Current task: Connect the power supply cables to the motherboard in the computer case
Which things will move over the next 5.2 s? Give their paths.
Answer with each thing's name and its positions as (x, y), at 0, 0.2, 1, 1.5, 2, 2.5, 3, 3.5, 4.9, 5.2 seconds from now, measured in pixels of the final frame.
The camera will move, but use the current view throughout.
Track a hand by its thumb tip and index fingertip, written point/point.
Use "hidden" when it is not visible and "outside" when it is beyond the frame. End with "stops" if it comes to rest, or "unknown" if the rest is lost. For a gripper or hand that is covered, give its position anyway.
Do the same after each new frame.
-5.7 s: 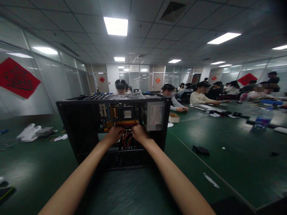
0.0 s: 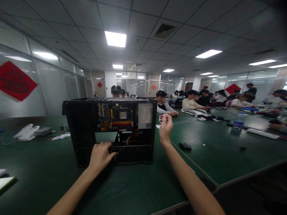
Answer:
black computer case: (113, 131) (114, 133) (113, 134) (114, 134) (122, 128) (122, 129) (120, 130) (121, 132) (119, 130) (119, 130)
multicolored power cable bundle: (131, 139) (132, 138) (136, 135) (121, 141) (123, 140) (123, 140) (121, 144) (121, 144) (126, 135) (126, 135)
left hand: (116, 152)/(112, 149) (119, 154)/(113, 151) (118, 160)/(113, 153) (118, 159)/(114, 151) (123, 150)/(119, 144) (123, 144)/(118, 143) (119, 145)/(115, 148) (115, 141)/(110, 142) (123, 130)/(125, 128) (123, 131)/(125, 130)
right hand: (164, 120)/(160, 121) (125, 137)/(125, 136) (129, 148)/(126, 148) (122, 134)/(121, 139) (124, 146)/(126, 141) (126, 144)/(128, 141) (125, 148)/(126, 145) (123, 150)/(126, 143) (134, 131)/(132, 129) (134, 132)/(132, 130)

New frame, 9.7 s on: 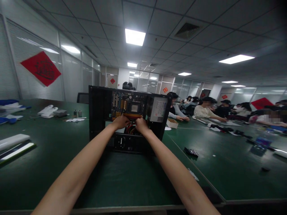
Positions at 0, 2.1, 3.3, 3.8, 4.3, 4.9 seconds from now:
black computer case: (127, 121) hidden hidden (123, 116) (127, 117) (125, 120)
multicolored power cable bundle: (130, 128) hidden hidden (138, 128) stops

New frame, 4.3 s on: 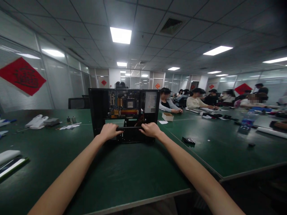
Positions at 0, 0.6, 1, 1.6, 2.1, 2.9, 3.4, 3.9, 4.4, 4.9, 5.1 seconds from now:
multicolored power cable bundle: (138, 122) (138, 122) (133, 124) (132, 126) (132, 123) (130, 120) (130, 115) (128, 104) (128, 113) (128, 119) (130, 124)
left hand: (123, 131)/(116, 129) (123, 137)/(114, 137) (122, 138)/(114, 138) (123, 135)/(119, 131) (130, 124)/(132, 122) (124, 125)/(125, 125) (127, 115)/(128, 109) (125, 112)/(128, 108) (125, 117)/(129, 115) (128, 122)/(129, 123) (128, 121)/(128, 122)
right hand: (140, 129)/(143, 127) (141, 132)/(146, 132) (132, 129)/(131, 130) (131, 121)/(130, 123) (129, 119)/(128, 123) (128, 108)/(124, 105) (128, 108)/(125, 105) (130, 106)/(126, 106) (131, 115)/(127, 115) (136, 124)/(134, 125) (136, 124)/(135, 124)

